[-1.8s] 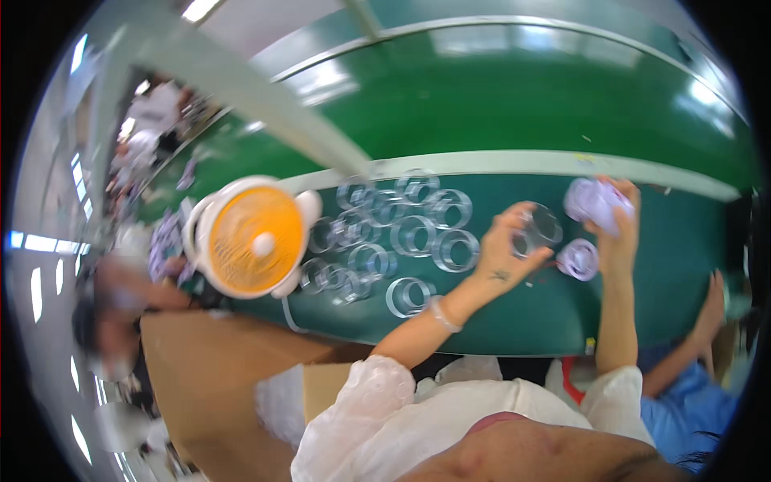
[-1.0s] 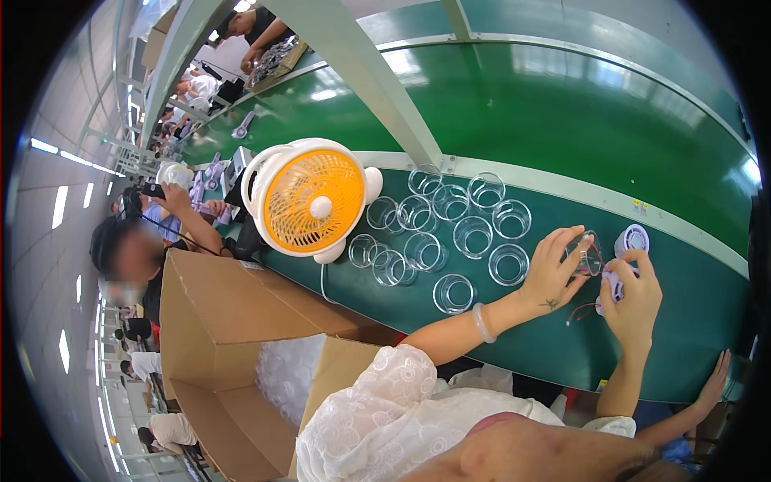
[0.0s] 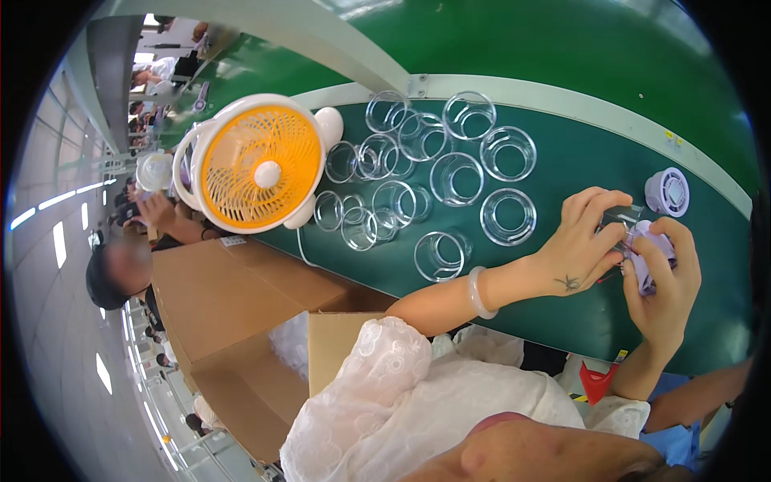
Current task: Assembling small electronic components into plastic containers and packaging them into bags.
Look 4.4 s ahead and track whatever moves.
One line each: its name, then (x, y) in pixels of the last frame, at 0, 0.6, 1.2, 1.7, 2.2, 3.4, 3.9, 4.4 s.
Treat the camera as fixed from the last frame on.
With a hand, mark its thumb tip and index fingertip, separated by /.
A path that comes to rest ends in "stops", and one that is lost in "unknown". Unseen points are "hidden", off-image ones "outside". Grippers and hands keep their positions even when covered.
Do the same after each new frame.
purple fan motor unit with red wire: (648, 254) (649, 267) (635, 293) (655, 318) (659, 309) (645, 356) (639, 287) (721, 242)
clear plastic cup housing: (619, 229) (613, 235) (609, 267) (636, 310) (646, 299) (636, 343) (630, 274) (718, 229)
left hand: (614, 258)/(618, 238) (616, 239)/(613, 236) (605, 228)/(607, 230) (612, 265)/(597, 255) (611, 307)/(628, 214) (604, 336)/(622, 262) (608, 303)/(598, 187) (584, 265)/(591, 254)
right hand: (633, 261)/(642, 242) (634, 240)/(646, 205) (623, 256)/(642, 210) (647, 293)/(653, 243) (669, 290)/(663, 229) (637, 388)/(630, 260) (617, 271)/(646, 222) (714, 220)/(667, 211)

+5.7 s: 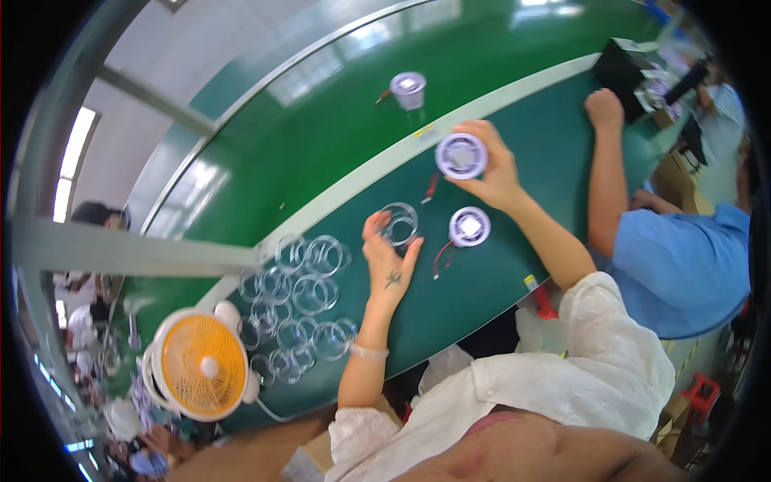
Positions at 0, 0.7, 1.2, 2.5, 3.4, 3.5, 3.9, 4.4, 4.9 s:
purple fan motor unit with red wire: (461, 155) (449, 161) (451, 156) (415, 236) (411, 268) (411, 273) (418, 240) (408, 271) (435, 290)
clear plastic cup housing: (396, 224) (389, 243) (394, 234) (388, 244) (382, 267) (382, 270) (416, 245) (400, 273) (428, 294)
left hand: (419, 241)/(380, 213) (404, 258)/(358, 221) (402, 256)/(377, 231) (400, 257)/(390, 231) (388, 266)/(382, 259) (383, 266)/(378, 261) (386, 266)/(360, 254) (422, 280)/(393, 233) (445, 282)/(427, 241)
right hand: (451, 174)/(455, 132) (478, 141)/(438, 150) (474, 145)/(441, 150) (407, 248)/(412, 244) (402, 286)/(383, 261) (404, 290)/(384, 265) (415, 259)/(404, 239) (417, 276)/(395, 265) (436, 270)/(402, 268)

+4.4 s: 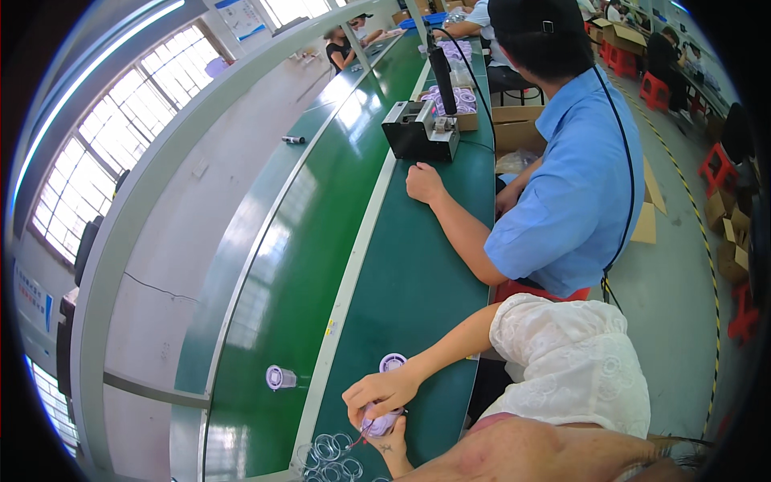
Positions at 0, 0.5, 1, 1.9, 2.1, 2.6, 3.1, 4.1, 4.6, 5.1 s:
purple fan motor unit with red wire: (379, 421) (397, 422) (376, 405) (366, 412) (356, 393) (349, 345) (308, 292) (296, 338) stops
clear plastic cup housing: (377, 425) (396, 426) (375, 409) (364, 417) (356, 396) (348, 342) (311, 291) (288, 364) stops
purple fan motor unit with red wire: (393, 364) (393, 364) (393, 364) (393, 364) (393, 364) (393, 364) (393, 364) (348, 367) (366, 372) (358, 370)
clear plastic cup housing: (328, 447) (328, 447) (328, 447) (328, 447) (328, 447) (328, 447) (333, 434) (348, 425) stops
left hand: (407, 416)/(367, 402) (410, 409)/(379, 395) (410, 398)/(359, 401) (390, 410)/(361, 402) (383, 415)/(348, 409) (371, 416)/(349, 412) (368, 420)/(360, 403) (371, 411)/(341, 409) (364, 423)/(343, 407) (363, 423)/(343, 407)
right hand: (375, 423)/(364, 424) (379, 412)/(370, 422) (371, 377)/(342, 384) (397, 412)/(361, 413) (377, 396)/(342, 385) (354, 327)/(352, 369) (317, 300)/(299, 280) (361, 383)/(331, 354) (372, 381)/(347, 367) (363, 377)/(342, 359)

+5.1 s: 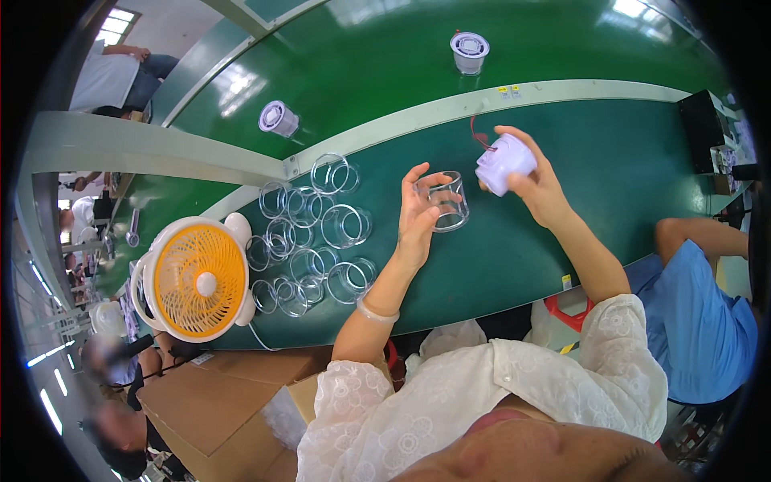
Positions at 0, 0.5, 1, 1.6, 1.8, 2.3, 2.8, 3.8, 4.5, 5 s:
purple fan motor unit with red wire: (506, 164) (510, 151) (518, 176) (512, 194) (503, 193) (497, 204) (496, 216) (491, 234) (503, 242) (502, 245)
clear plastic cup housing: (442, 201) (434, 205) (445, 199) (453, 205) (456, 207) (464, 210) (473, 216) (478, 229) (492, 243) (492, 249)
left hand: (438, 210)/(428, 163) (443, 213)/(419, 165) (425, 194)/(435, 155) (482, 219)/(445, 180) (478, 223)/(460, 200) (478, 221)/(471, 206) (480, 221)/(474, 227) (501, 269)/(484, 221) (494, 265)/(491, 227) (504, 269)/(489, 223)
right hand: (508, 179)/(501, 132) (530, 135)/(495, 150) (535, 151)/(513, 146) (512, 169)/(508, 173) (500, 181)/(502, 180) (495, 206)/(495, 201) (502, 213)/(501, 190) (529, 257)/(491, 212) (537, 190)/(499, 217) (528, 200)/(495, 213)

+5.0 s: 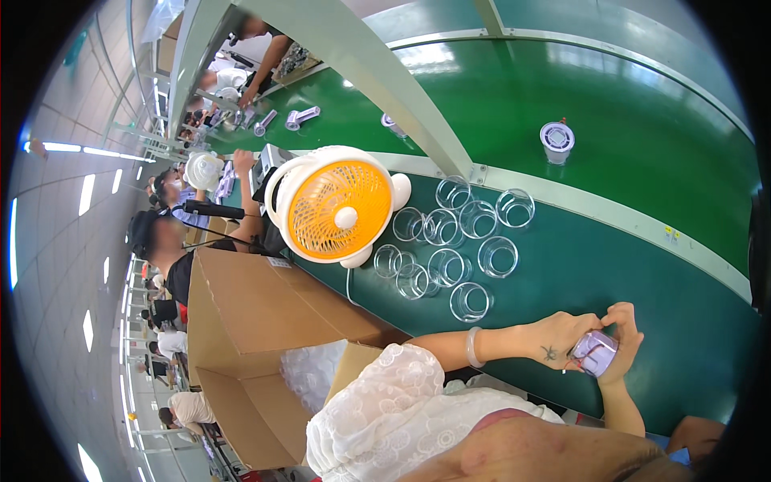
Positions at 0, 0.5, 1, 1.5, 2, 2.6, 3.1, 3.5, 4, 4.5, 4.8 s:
purple fan motor unit with red wire: (596, 353) (586, 366) (591, 343) (587, 341) (592, 348) (600, 337) (605, 337) (599, 342) (600, 337) (597, 343) (589, 333)
clear plastic cup housing: (592, 352) (581, 364) (585, 342) (582, 341) (586, 343) (594, 334) (600, 335) (597, 340) (598, 335) (594, 340) (586, 332)
left hand: (578, 371)/(594, 328) (570, 394)/(597, 344) (582, 376)/(602, 330) (582, 375)/(598, 337) (585, 374)/(599, 329) (584, 358)/(584, 328) (588, 357)/(612, 312) (584, 365)/(605, 314) (586, 360)/(603, 313) (577, 363)/(601, 314) (575, 341)/(594, 301)
right hand: (634, 333)/(606, 325) (602, 376)/(591, 354) (611, 360)/(593, 344) (605, 365)/(590, 343) (598, 355)/(592, 335) (610, 347)/(606, 327) (647, 299)/(619, 285) (647, 325)/(617, 293) (639, 321)/(611, 290) (629, 351)/(611, 294) (631, 316)/(609, 280)

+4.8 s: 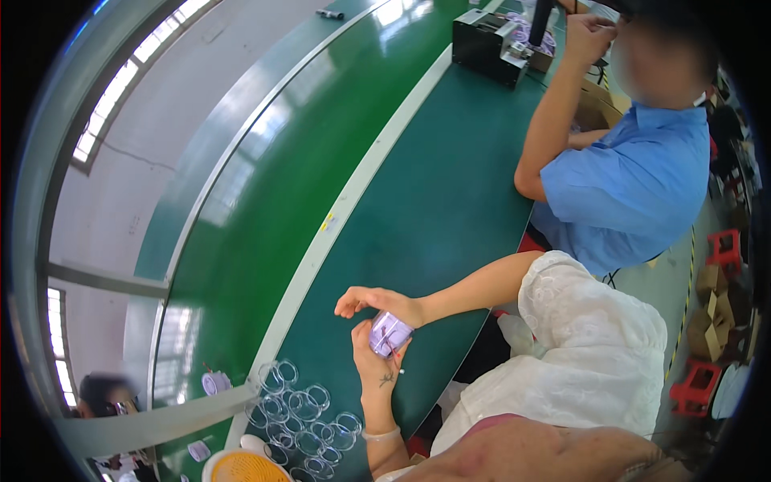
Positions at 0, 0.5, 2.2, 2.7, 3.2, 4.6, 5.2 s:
purple fan motor unit with red wire: (390, 334) (385, 348) (389, 344) (389, 347) (394, 354) (390, 350) (362, 337)
clear plastic cup housing: (388, 337) (383, 352) (386, 348) (386, 351) (391, 356) (388, 354) (359, 341)
left hand: (407, 338)/(365, 321) (406, 345)/(364, 327) (414, 350)/(361, 332) (414, 352)/(362, 333) (408, 358)/(379, 331) (417, 358)/(374, 334) (394, 337)/(333, 331)
right hand: (367, 301)/(340, 313) (369, 328)/(347, 325) (362, 310)/(350, 328) (370, 322)/(358, 333) (395, 352)/(373, 356) (398, 357)/(373, 350) (384, 349)/(341, 327)

